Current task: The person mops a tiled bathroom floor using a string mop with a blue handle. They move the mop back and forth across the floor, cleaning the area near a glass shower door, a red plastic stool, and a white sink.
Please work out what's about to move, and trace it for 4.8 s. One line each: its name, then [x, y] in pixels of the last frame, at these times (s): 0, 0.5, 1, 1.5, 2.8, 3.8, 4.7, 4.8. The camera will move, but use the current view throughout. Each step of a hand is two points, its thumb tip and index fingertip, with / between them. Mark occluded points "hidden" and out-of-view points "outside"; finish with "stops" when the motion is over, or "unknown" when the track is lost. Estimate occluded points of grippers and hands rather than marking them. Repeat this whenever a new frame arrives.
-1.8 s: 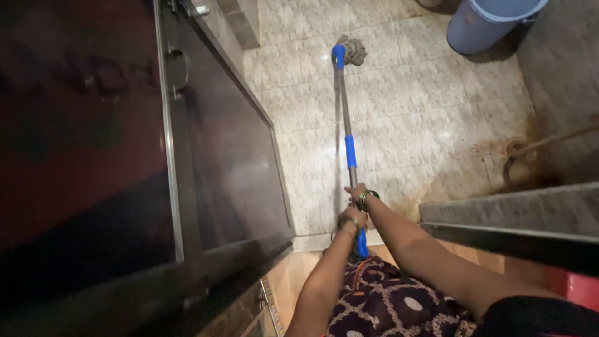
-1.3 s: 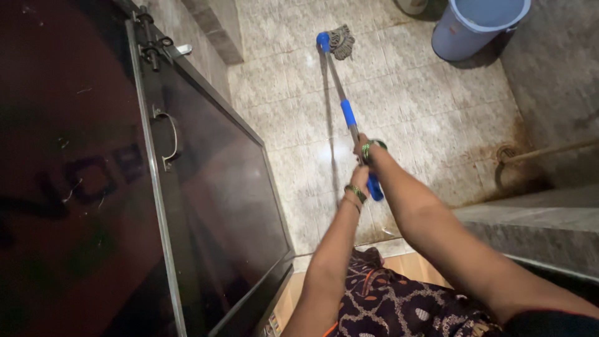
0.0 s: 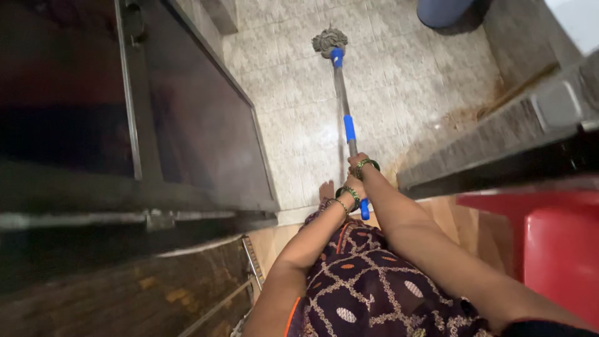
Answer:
string mop with blue and steel handle: [347, 118] [339, 82] [337, 31] [326, 24] [315, 69] [320, 39] [322, 92] [321, 89]
left hand: [375, 175]/[352, 169] [360, 131]/[352, 138] [346, 80]/[345, 80] [334, 75]/[334, 75] [329, 124]/[321, 113] [338, 102]/[322, 92] [332, 155]/[318, 141] [334, 147]/[317, 137]
right hand: [346, 157]/[349, 158] [334, 120]/[340, 123] [327, 72]/[331, 77] [318, 63]/[322, 69] [310, 108]/[316, 109] [310, 85]/[319, 90] [310, 131]/[313, 137] [311, 131]/[313, 136]

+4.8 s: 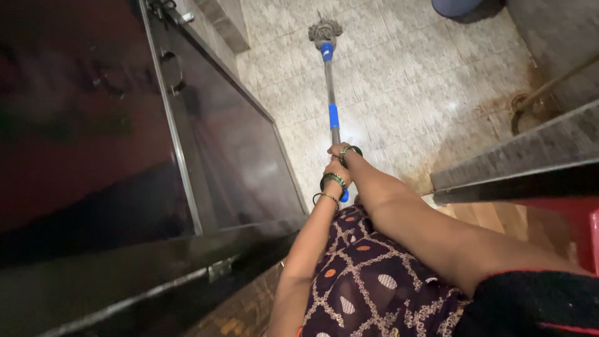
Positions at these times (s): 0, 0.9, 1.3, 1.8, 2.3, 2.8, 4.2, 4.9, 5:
string mop with blue and steel handle: [333, 108] [337, 27] [339, 45] [347, 98] [348, 105] [350, 56] [356, 92] [361, 78] [362, 65]
left hand: [354, 169]/[335, 158] [353, 80]/[340, 71] [362, 112]/[343, 90] [362, 168]/[343, 146] [363, 168]/[344, 152] [362, 118]/[344, 104] [370, 159]/[350, 136] [370, 138]/[354, 127] [374, 124]/[357, 115]
right hand: [327, 151]/[330, 156] [331, 62]/[333, 68] [337, 92]/[337, 98] [342, 140]/[343, 145] [335, 146]/[338, 151] [338, 95]/[340, 102] [349, 132]/[349, 138] [352, 112]/[355, 114] [352, 102]/[357, 103]

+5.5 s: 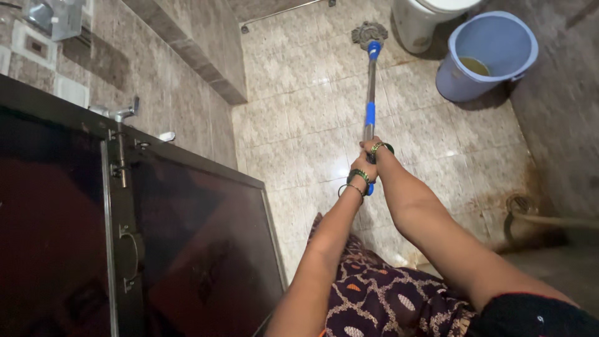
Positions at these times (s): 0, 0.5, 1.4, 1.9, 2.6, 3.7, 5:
string mop with blue and steel handle: [371, 107] [353, 141] [323, 188] [318, 157] [311, 125] [328, 178] [326, 114]
left hand: [385, 159]/[368, 149] [369, 204]/[353, 192] [352, 243]/[343, 241] [345, 210]/[341, 209] [327, 181]/[323, 169] [352, 235]/[348, 230] [353, 159]/[346, 158]
right hand: [356, 142]/[369, 140] [338, 189]/[356, 175] [321, 230]/[333, 218] [315, 198]/[329, 185] [307, 168]/[320, 153] [327, 214]/[339, 198] [322, 163]/[334, 159]

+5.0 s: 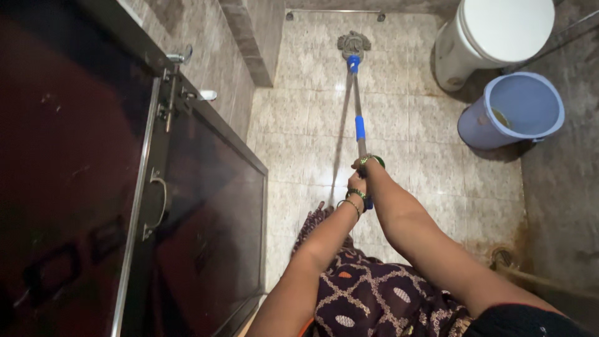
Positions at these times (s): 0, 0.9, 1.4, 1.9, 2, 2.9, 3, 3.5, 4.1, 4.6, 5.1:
string mop with blue and steel handle: [359, 120] [345, 166] [344, 159] [336, 114] [335, 105] [329, 154] [328, 161] [325, 165] [322, 111] [317, 114] [328, 152]
left hand: [375, 169]/[367, 167] [366, 220]/[359, 218] [364, 212]/[359, 210] [353, 159]/[354, 158] [350, 150]/[352, 150] [340, 204]/[338, 202] [343, 215]/[340, 214] [347, 219]/[337, 214] [341, 155]/[340, 151] [330, 166]/[330, 162] [338, 211]/[335, 206]
right hand: [343, 166]/[354, 166] [337, 206]/[346, 206] [336, 197]/[344, 199] [330, 153]/[337, 155] [327, 144]/[334, 146] [321, 191]/[325, 196] [322, 197]/[325, 202] [324, 195]/[327, 200] [319, 141]/[323, 150] [312, 153]/[318, 154] [316, 191]/[323, 190]

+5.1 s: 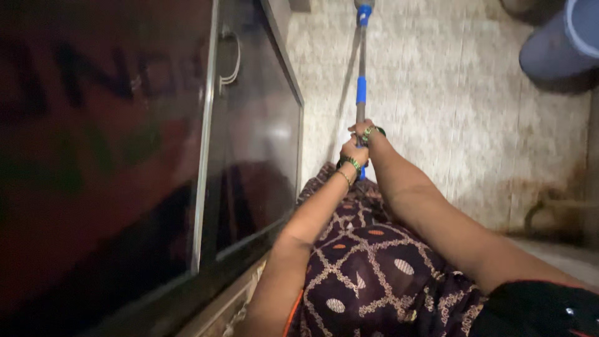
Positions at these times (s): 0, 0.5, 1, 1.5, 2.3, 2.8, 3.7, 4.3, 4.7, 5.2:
string mop with blue and steel handle: [361, 82] [362, 98] [370, 53] [373, 9] [363, 86] [369, 109] [376, 46] [374, 78] [375, 107] [376, 107]
left hand: [367, 146]/[364, 142] [373, 159]/[372, 151] [381, 113]/[382, 113] [387, 67]/[383, 62] [377, 150]/[356, 134] [379, 171]/[364, 155] [387, 109]/[368, 93] [386, 150]/[363, 128] [379, 170]/[362, 151] [378, 172]/[360, 152]
right hand: [344, 127]/[351, 126] [353, 134]/[358, 137] [361, 95]/[368, 98] [368, 51]/[369, 52] [352, 127]/[352, 132] [358, 144]/[359, 150] [362, 84]/[364, 94] [360, 119]/[361, 126] [359, 142]/[360, 150] [359, 139]/[358, 147]

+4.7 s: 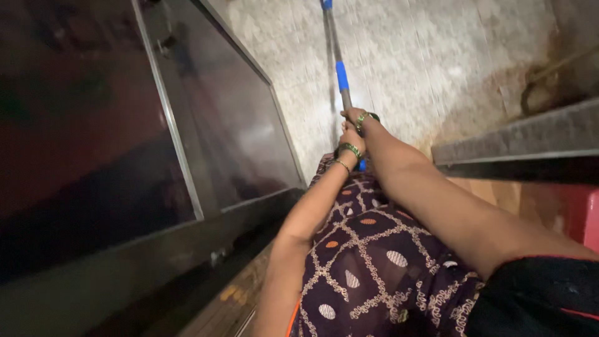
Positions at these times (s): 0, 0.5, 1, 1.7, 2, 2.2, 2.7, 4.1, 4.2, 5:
string mop with blue and steel handle: [341, 71] [341, 71] [335, 9] [343, 20] [345, 45] [353, 53] [352, 52] [358, 37] [360, 42] [362, 46]
left hand: [366, 133]/[343, 120] [365, 134]/[341, 121] [361, 71]/[342, 61] [371, 95]/[343, 80] [369, 119]/[344, 103] [370, 125]/[350, 107] [364, 124]/[344, 105] [376, 115]/[355, 90] [375, 122]/[354, 96] [365, 119]/[350, 102]
right hand: [338, 112]/[341, 120] [337, 109]/[339, 118] [331, 54]/[334, 62] [339, 68]/[340, 78] [341, 88]/[341, 96] [347, 96]/[347, 104] [344, 94]/[342, 102] [352, 80]/[351, 90] [353, 85]/[351, 93] [348, 88]/[348, 94]

